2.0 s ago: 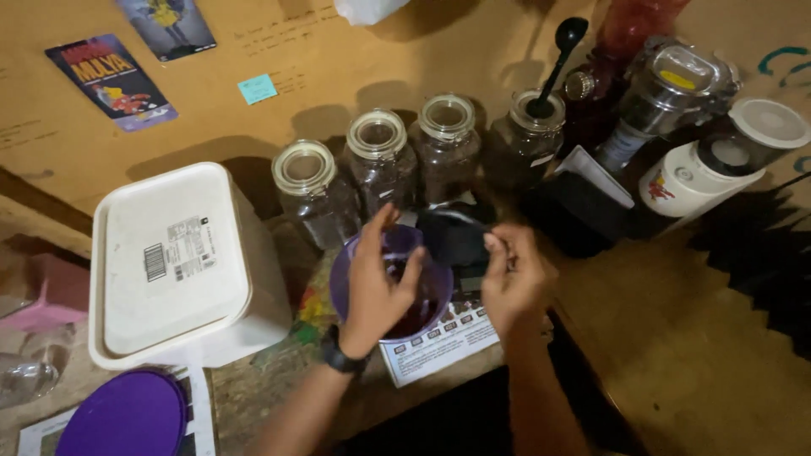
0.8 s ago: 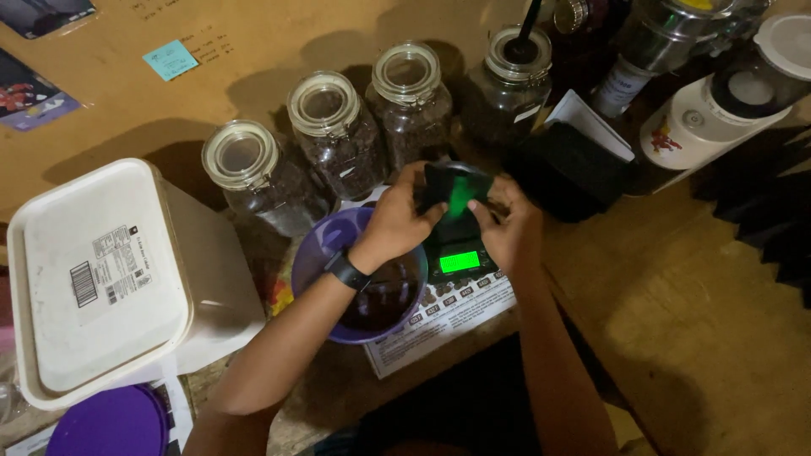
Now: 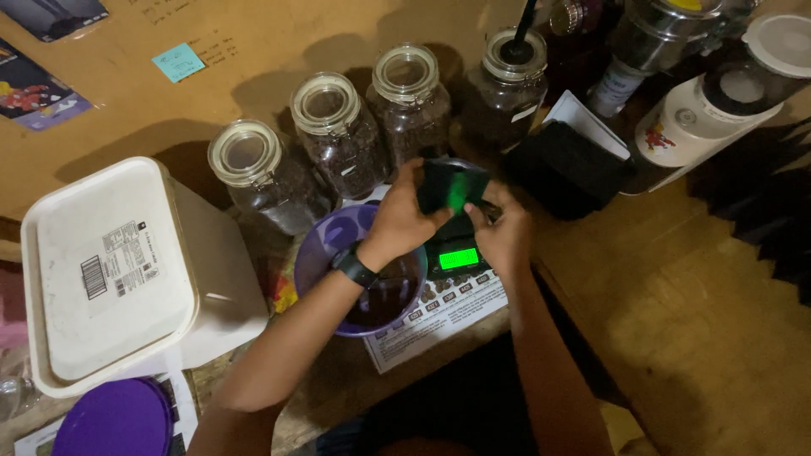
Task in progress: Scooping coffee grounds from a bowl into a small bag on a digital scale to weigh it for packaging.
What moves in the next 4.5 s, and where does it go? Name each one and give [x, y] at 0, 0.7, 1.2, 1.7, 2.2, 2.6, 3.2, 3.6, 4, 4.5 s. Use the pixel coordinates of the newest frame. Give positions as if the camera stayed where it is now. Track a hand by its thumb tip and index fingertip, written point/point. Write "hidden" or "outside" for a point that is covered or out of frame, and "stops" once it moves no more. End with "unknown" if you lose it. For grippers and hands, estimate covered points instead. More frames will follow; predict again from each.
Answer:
small black pouch bag: [452, 196] [425, 269] [309, 259] [280, 241] [317, 241] [324, 239] stops
left hand: [452, 212]/[423, 163] [446, 296]/[412, 213] [352, 281]/[298, 196] [306, 266]/[269, 183] [331, 280]/[316, 191] [338, 279]/[319, 191] [340, 278]/[325, 190] [341, 277]/[325, 191] [339, 277]/[320, 193] [335, 277]/[318, 195]
right hand: [463, 206]/[475, 195] [443, 266]/[440, 270] [376, 283]/[384, 273] [394, 280]/[396, 281] [403, 268]/[409, 262] [404, 259]/[409, 254] [428, 262]/[429, 257] [391, 257]/[393, 251] [387, 273]/[387, 266] [382, 285]/[379, 271]

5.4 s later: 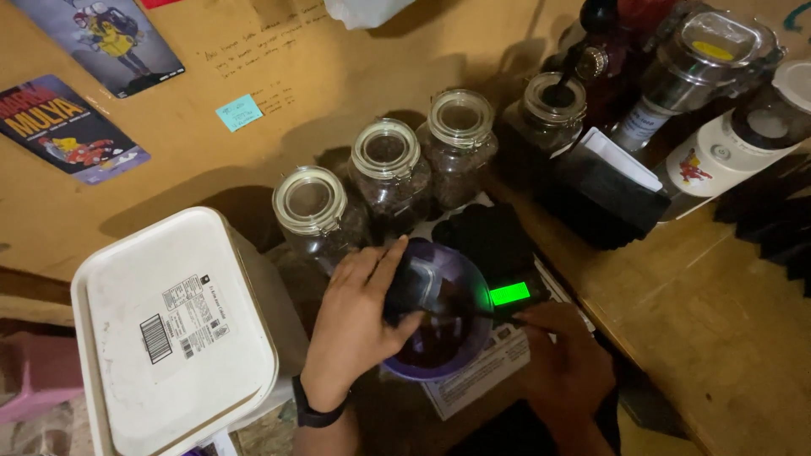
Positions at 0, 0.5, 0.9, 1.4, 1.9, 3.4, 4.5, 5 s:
small black pouch bag: [411, 286] [407, 280] [435, 294] [423, 289] [416, 290] [428, 296] [456, 302] [430, 296]
long black spoon: [488, 315] [527, 305] [480, 320] [490, 294] [499, 286] [515, 340] [484, 331] [497, 304]
left hand: [418, 313]/[406, 238] [414, 309]/[397, 236] [444, 320]/[435, 246] [428, 319]/[416, 243] [426, 317]/[411, 242] [429, 309]/[420, 238] [458, 332]/[457, 253] [443, 320]/[432, 242]
right hand: [536, 324]/[524, 320] [584, 324]/[575, 318] [474, 315]/[469, 307] [526, 300]/[521, 294] [547, 293]/[538, 286] [603, 396]/[575, 389] [493, 343]/[483, 332] [563, 318]/[553, 315]

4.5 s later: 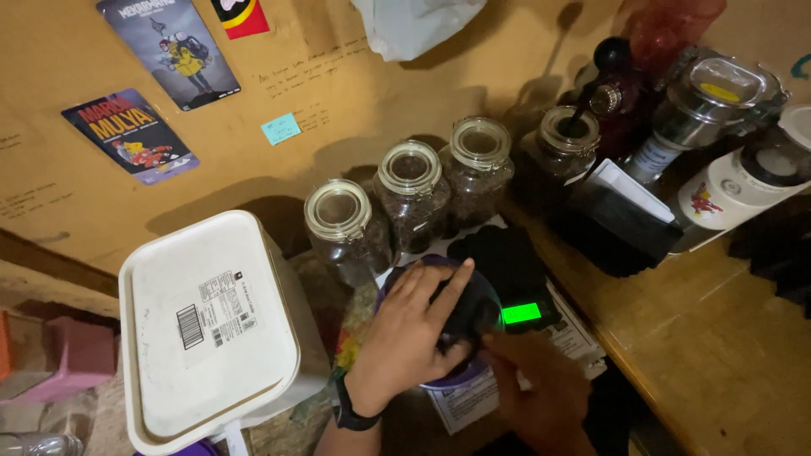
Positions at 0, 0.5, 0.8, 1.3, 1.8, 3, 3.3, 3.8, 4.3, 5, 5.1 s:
small black pouch bag: [466, 310] [442, 303] [443, 303] [419, 286] [437, 298] [516, 248] [516, 246] [514, 246] [512, 249] [513, 251] [521, 257]
long black spoon: [492, 339] [505, 316] [505, 320] [544, 329] [482, 364] [506, 351] [504, 351] [503, 352] [508, 356] [502, 362] [505, 367]
left hand: [466, 340]/[470, 263] [452, 328]/[446, 252] [455, 330]/[449, 253] [427, 311]/[409, 234] [475, 309]/[432, 237] [545, 273]/[506, 211] [550, 274]/[500, 203] [546, 280]/[495, 206] [538, 281]/[495, 210] [534, 268]/[515, 215] [535, 271]/[525, 218]
right hand: [500, 351]/[490, 340] [568, 332]/[558, 329] [550, 337]/[546, 326] [599, 350]/[589, 346] [501, 395]/[488, 385] [513, 384]/[494, 375] [505, 382]/[490, 374] [504, 385]/[488, 377] [513, 392]/[495, 382] [513, 398]/[501, 387] [517, 404]/[509, 396]

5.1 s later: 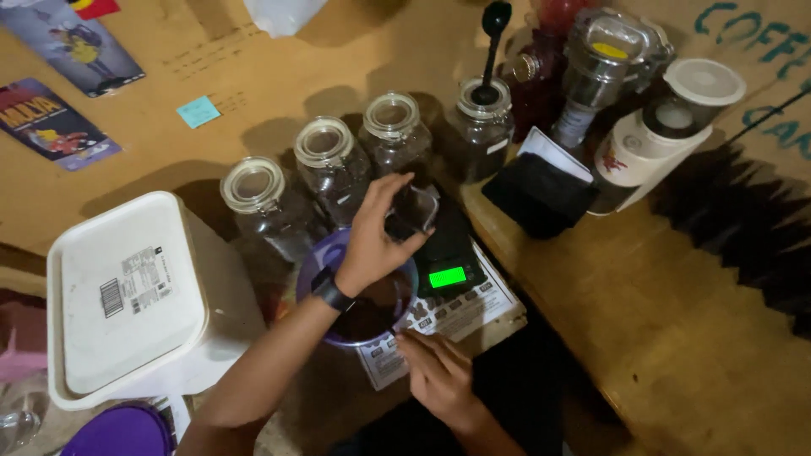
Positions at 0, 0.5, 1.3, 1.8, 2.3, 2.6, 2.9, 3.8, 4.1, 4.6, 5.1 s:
small black pouch bag: [412, 214] [374, 242] [351, 259] [326, 267] [306, 242] [378, 196] [416, 194] [428, 205] [428, 205] [427, 203] [421, 201]
long black spoon: [397, 314] [433, 310] [413, 262] [418, 266] [382, 300] [386, 303] stops
left hand: [428, 227]/[412, 177] [373, 249]/[363, 206] [371, 276]/[351, 227] [341, 276]/[312, 231] [336, 249]/[283, 205] [406, 214]/[361, 164] [440, 209]/[406, 162] [454, 230]/[412, 166] [454, 231]/[412, 166] [450, 226]/[409, 167] [444, 219]/[413, 170]
right hand: [407, 346]/[400, 339] [462, 337]/[458, 334] [449, 266]/[441, 264] [468, 270]/[459, 275] [398, 323]/[389, 316] [400, 330]/[389, 323] [401, 327]/[390, 321] [400, 323]/[386, 317] [400, 324]/[388, 318] [397, 328]/[388, 321] [394, 327]/[386, 322]

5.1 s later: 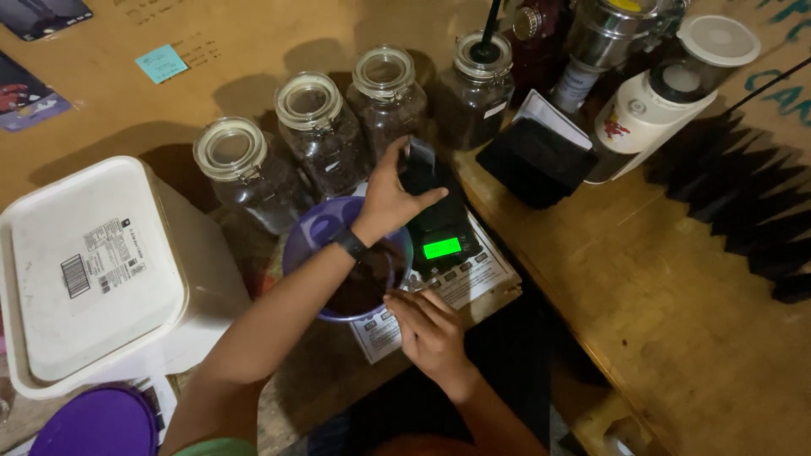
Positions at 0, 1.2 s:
small black pouch bag: [418, 170] [366, 254]
left hand: [443, 189]/[409, 136] [386, 276]/[371, 218]
right hand: [394, 304]/[385, 299] [379, 288]/[376, 276]

